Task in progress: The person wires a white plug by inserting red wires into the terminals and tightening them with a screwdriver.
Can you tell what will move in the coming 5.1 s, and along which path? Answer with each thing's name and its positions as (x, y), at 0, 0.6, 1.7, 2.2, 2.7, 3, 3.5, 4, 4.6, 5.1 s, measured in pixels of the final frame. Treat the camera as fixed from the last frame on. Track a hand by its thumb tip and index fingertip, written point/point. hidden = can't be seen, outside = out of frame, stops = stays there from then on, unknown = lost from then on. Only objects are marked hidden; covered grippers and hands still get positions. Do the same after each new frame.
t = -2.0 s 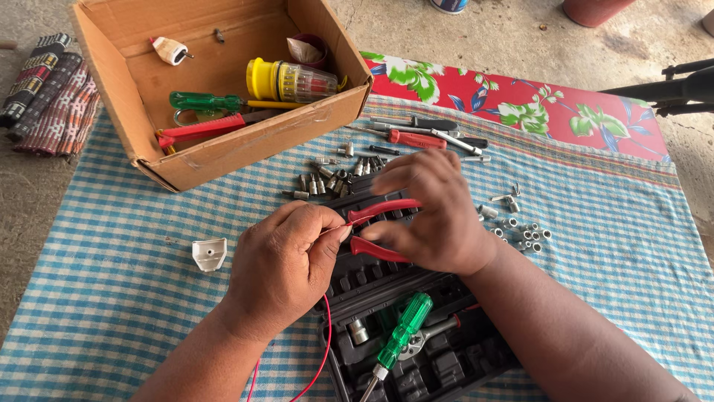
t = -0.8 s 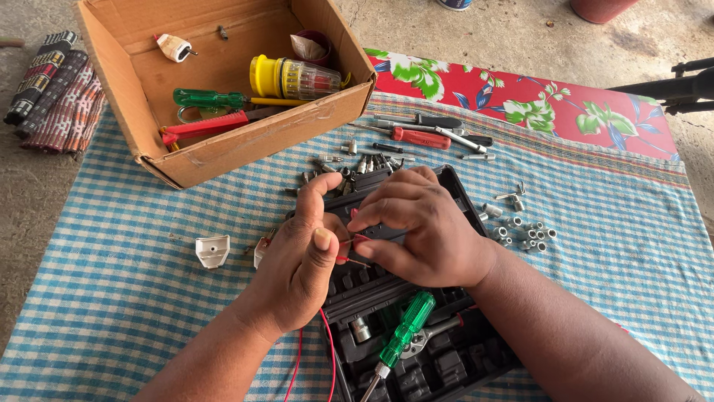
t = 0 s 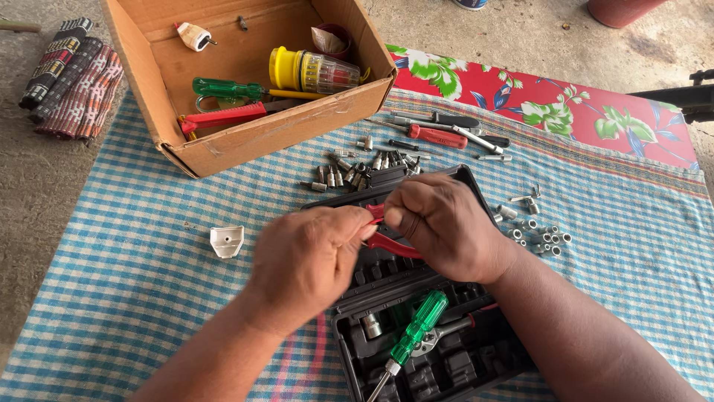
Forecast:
red wire: (321, 333) (319, 322) (338, 329) (260, 301) (286, 335) (283, 341) (287, 298) (302, 305) (234, 304) (185, 306)
white plug with red base and pins: (281, 242) (281, 242) (281, 242) (281, 242) (281, 242) (281, 242) (281, 242) (284, 245) (254, 166) (142, 128)
left hand: (376, 225)/(369, 225) (348, 214)/(354, 225) (368, 219)/(375, 210) (259, 184)/(261, 188) (308, 266)/(306, 277) (297, 264)/(309, 280) (266, 198)/(277, 181) (293, 247)/(275, 228) (251, 171)/(239, 143) (148, 139)/(123, 136)
right hand: (379, 213)/(393, 213) (380, 238)/(403, 194) (382, 216)/(399, 205) (425, 171)/(424, 206) (383, 218)/(396, 218) (377, 224)/(387, 219) (372, 229)/(388, 222) (372, 230)/(390, 225) (384, 206)/(393, 201) (387, 221)/(400, 214)

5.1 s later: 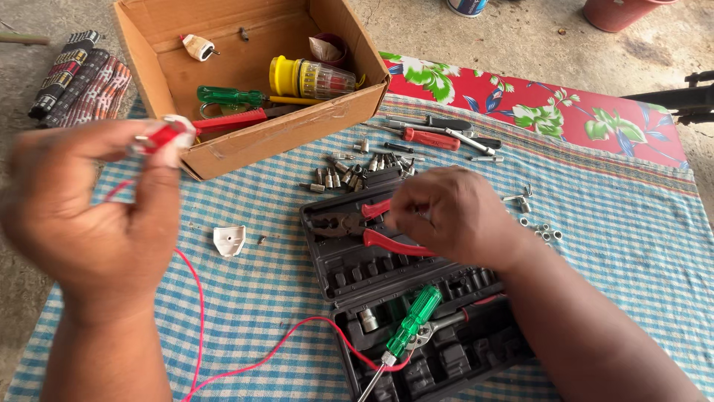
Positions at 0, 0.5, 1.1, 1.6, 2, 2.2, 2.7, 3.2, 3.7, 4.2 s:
red wire: (201, 299) (285, 288) stops
white plug with red base and pins: (170, 135) (270, 152) (275, 148) (288, 155) (288, 153) (287, 157) (286, 156) (283, 156) (281, 156) (280, 161)
green-handled screwdriver with steel shaft: (404, 331) (410, 339) (423, 187) (407, 192) (404, 192) (403, 193) (399, 193) (396, 191) (397, 194) (390, 202)
left hand: (171, 146)/(149, 144) (256, 154)/(264, 144) (258, 152)/(264, 145) (270, 162)/(275, 153) (270, 160)/(276, 152) (270, 158)/(279, 155) (265, 156)/(276, 150) (263, 153)/(274, 150) (261, 151)/(270, 153) (260, 150)/(270, 159)
right hand: (390, 224)/(403, 217) (432, 346)/(424, 325) (435, 205)/(444, 186) (414, 208)/(429, 189) (411, 205)/(421, 192) (412, 206)/(421, 194) (410, 200)/(402, 190) (409, 193)/(404, 186) (399, 207)/(406, 186) (395, 213)/(400, 197)

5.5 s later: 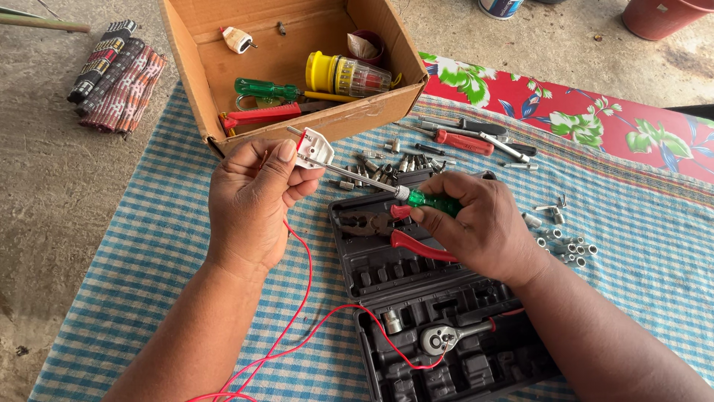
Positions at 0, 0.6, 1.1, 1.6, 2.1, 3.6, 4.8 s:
white plug with red base and pins: (314, 150) (314, 149) (319, 152) (319, 152) (324, 155) (318, 159) (323, 165)
left hand: (287, 145)/(297, 150) (286, 148)/(292, 153) (291, 150)/(296, 155) (293, 152)/(299, 154) (297, 155)/(303, 157) (292, 150)/(297, 150) (301, 149)/(313, 145)
right hand: (416, 214)/(429, 202) (417, 208)/(427, 194) (418, 203)/(425, 194) (413, 221)/(429, 196) (410, 222)/(427, 200) (407, 215)/(414, 199) (410, 220)/(409, 195)

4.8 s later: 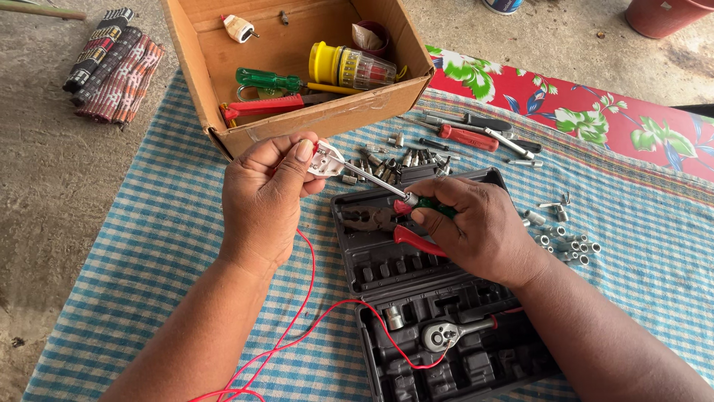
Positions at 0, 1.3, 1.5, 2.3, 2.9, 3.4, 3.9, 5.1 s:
right hand: (413, 216)/(412, 191) (420, 212)/(417, 188) (415, 209)/(412, 186) (410, 216)/(426, 189) (419, 207)/(419, 188) (416, 215)/(420, 187) (411, 216)/(413, 186) (401, 229)/(407, 197)

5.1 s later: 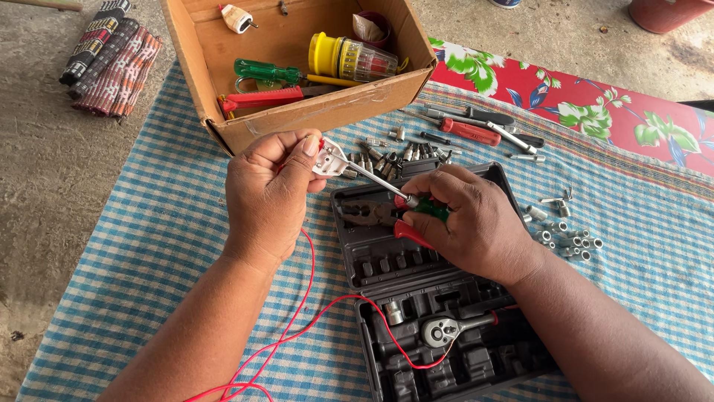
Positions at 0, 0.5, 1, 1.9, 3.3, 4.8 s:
red wire: (312, 274) (276, 273) (322, 322) (322, 327) (339, 320) (337, 323)
white plug with red base and pins: (329, 159) (288, 140) (392, 228) (400, 226) (409, 200) (412, 203)
green-handled screwdriver with steel shaft: (423, 205) (419, 245) (409, 249) stops
left hand: (313, 138)/(324, 138) (268, 118)/(278, 118) (392, 217)/(383, 190) (403, 222)/(392, 186) (392, 203)/(372, 206) (385, 208)/(392, 192)
right hand: (403, 225)/(410, 193) (412, 264)/(400, 238) (405, 230)/(417, 194) (407, 253)/(417, 191) (411, 210)/(426, 186) (413, 207)/(421, 183)

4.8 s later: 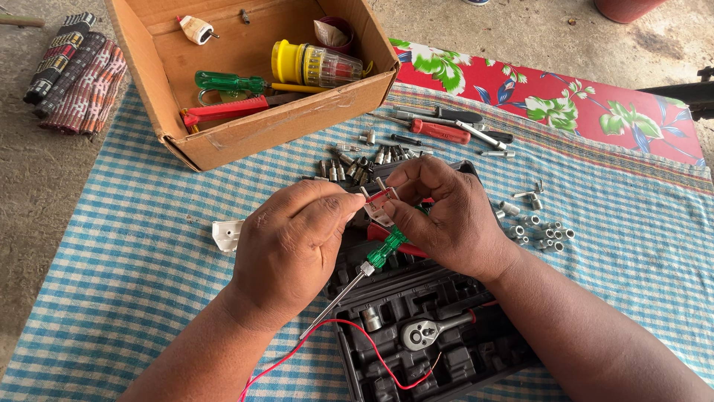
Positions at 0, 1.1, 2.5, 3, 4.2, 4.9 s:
white plug with red base and pins: (382, 205) (386, 210) (377, 192) (365, 184) (384, 206) (388, 209)
left hand: (354, 213)/(358, 196) (370, 210)/(376, 212) (373, 209)/(372, 210) (344, 191)/(351, 195) (371, 211)/(371, 212) (372, 213)/(372, 213)
right hand: (384, 209)/(392, 185) (376, 226)/(381, 198) (376, 213)/(378, 196) (390, 208)/(415, 191) (394, 205)/(391, 187) (386, 212)/(384, 205)

